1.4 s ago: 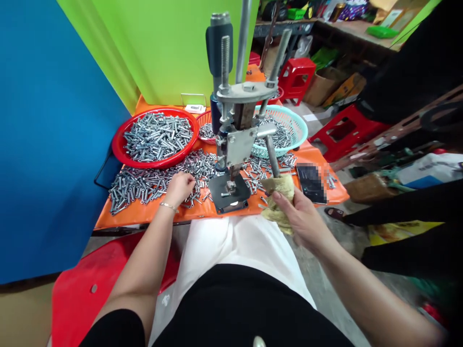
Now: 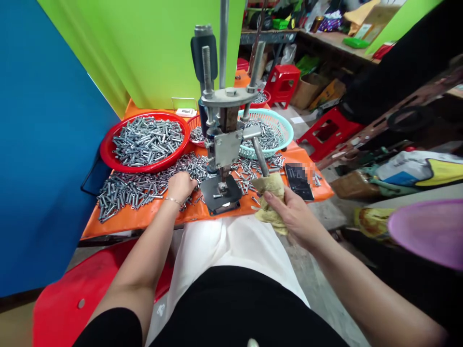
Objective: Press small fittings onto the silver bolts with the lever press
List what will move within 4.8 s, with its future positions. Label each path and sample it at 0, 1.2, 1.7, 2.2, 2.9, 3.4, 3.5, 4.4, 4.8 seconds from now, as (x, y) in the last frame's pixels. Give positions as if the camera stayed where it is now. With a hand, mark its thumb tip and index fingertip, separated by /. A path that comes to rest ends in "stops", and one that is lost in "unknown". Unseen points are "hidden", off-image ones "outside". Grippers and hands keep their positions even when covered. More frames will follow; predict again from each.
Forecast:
press lever wrapped in yellow cloth: (271, 191) hidden (316, 170) (254, 179) (291, 197) (267, 193) stops
silver bolt: hidden (224, 180) (224, 183) (222, 188) (213, 188) hidden hidden hidden hidden
left hand: (192, 180)/(190, 182) (226, 180)/(227, 177) (225, 183)/(228, 182) (222, 193)/(224, 181) (214, 185)/(214, 186) (142, 184)/(133, 177) (155, 188)/(151, 182) (186, 184)/(186, 183) (192, 184)/(193, 179)

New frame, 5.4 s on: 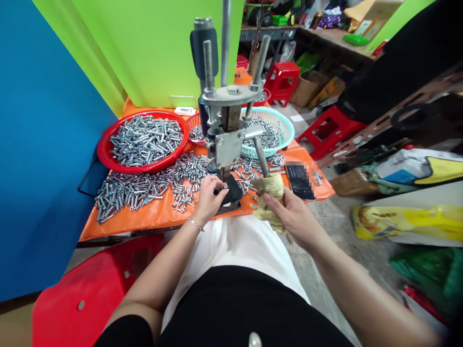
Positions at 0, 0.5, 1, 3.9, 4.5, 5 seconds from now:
press lever wrapped in yellow cloth: (270, 192) (268, 191) (269, 191) (301, 190) (260, 185) (294, 199)
silver bolt: (223, 189) (223, 187) (223, 188) (224, 186) (224, 185) (211, 202)
left hand: (226, 189)/(225, 189) (224, 187)/(223, 188) (223, 189)/(226, 187) (221, 192)/(226, 179) (226, 187)/(225, 183) (211, 194)/(213, 193)
right hand: (261, 194)/(259, 190) (259, 193)/(257, 187) (258, 193)/(257, 189) (270, 199)/(275, 192) (250, 191)/(254, 182) (301, 172)/(276, 184)

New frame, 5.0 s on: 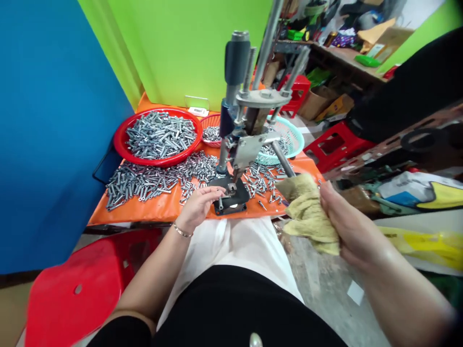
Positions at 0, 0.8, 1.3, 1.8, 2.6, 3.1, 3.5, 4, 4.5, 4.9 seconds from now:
press lever wrapped in yellow cloth: (305, 204) (271, 197) (271, 198) (271, 196) (272, 196) (267, 189) (253, 177) (268, 190) (283, 196) (281, 196)
left hand: (222, 193)/(223, 192) (161, 177)/(160, 175) (185, 183)/(191, 183) (188, 184)/(188, 185) (233, 192)/(234, 190) (234, 185)/(232, 185) (233, 186)/(232, 185) (234, 189)/(232, 189) stops
right hand: (315, 179)/(287, 189) (278, 187)/(263, 186) (277, 186)/(261, 186) (277, 186)/(262, 185) (280, 186)/(263, 187) (258, 189)/(258, 183) (245, 178)/(250, 168) (257, 193)/(260, 183) (272, 202)/(272, 193) (269, 202)/(271, 193)

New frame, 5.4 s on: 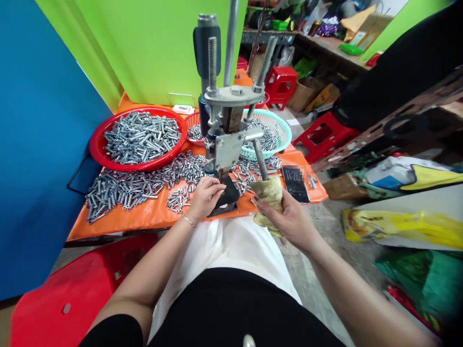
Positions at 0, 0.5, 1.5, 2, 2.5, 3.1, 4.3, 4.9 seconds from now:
press lever wrapped in yellow cloth: (268, 195) (259, 191) hidden hidden (316, 184) (255, 184) (246, 181) (240, 175)
silver bolt: (222, 187) (183, 185) (219, 182) (221, 181) (221, 183) (219, 191) (215, 201) (222, 205)
left hand: (221, 189)/(225, 187) (182, 187)/(188, 185) (222, 182)/(219, 178) (226, 182)/(224, 180) (223, 184)/(225, 182) (219, 196)/(220, 182) (214, 194)/(214, 194) (228, 205)/(230, 202)
right hand: (256, 202)/(258, 192) (246, 198)/(251, 190) unknown

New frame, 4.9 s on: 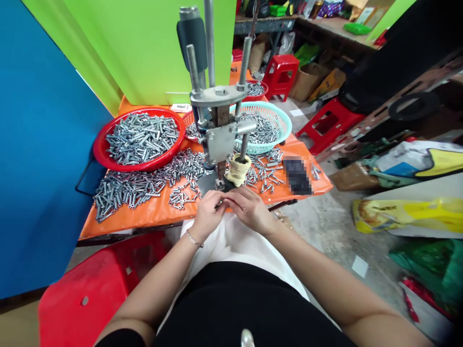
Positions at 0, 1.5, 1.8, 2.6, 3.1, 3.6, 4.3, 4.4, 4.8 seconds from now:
press lever wrapped in yellow cloth: (238, 170) (255, 182) (251, 174) (257, 182) (245, 173) (245, 172) (238, 170) stops
silver bolt: (222, 200) (221, 183) (221, 182) hidden hidden hidden hidden hidden hidden
silver bolt: hidden hidden hidden hidden hidden (182, 184) (215, 202) (218, 204) (221, 187)
left hand: (228, 201)/(230, 198) (225, 182)/(227, 182) (225, 182)/(228, 179) (200, 188)/(202, 190) (182, 189)/(179, 187) (186, 185)/(183, 182) (219, 210)/(215, 197) (222, 214)/(218, 199) (183, 196)/(190, 196)
right hand: (229, 201)/(223, 195) (244, 188)/(248, 182) (238, 179)/(244, 173) (240, 187)/(246, 179) (233, 177)/(238, 172) (234, 178)/(240, 168) (223, 208)/(213, 202) (223, 209)/(215, 205) (225, 189)/(221, 187)

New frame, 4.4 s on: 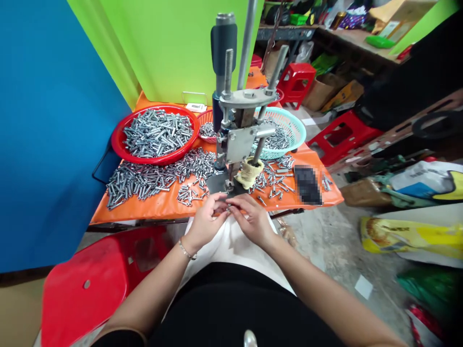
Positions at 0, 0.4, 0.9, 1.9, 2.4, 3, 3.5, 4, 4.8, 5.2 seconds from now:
press lever wrapped in yellow cloth: (249, 173) (249, 173) (249, 173) (323, 200) (342, 185) (382, 156) (312, 179) (264, 183) (270, 194) (265, 191)
silver bolt: (227, 203) (231, 187) (231, 184) (228, 181) (232, 176) (233, 178) (230, 183) (230, 184) (198, 192) hidden
left hand: (230, 213)/(228, 198) (192, 192)/(197, 193) (207, 187)/(208, 186) (226, 182)/(226, 180) (234, 177)/(227, 184) (236, 179)/(235, 184) (229, 189)/(234, 176) (231, 187)/(232, 178) (195, 184)/(203, 187) (167, 179)/(169, 175)
right hand: (233, 208)/(225, 204) (234, 190)/(231, 187) (232, 187)/(229, 181) (350, 217)/(330, 175) unknown

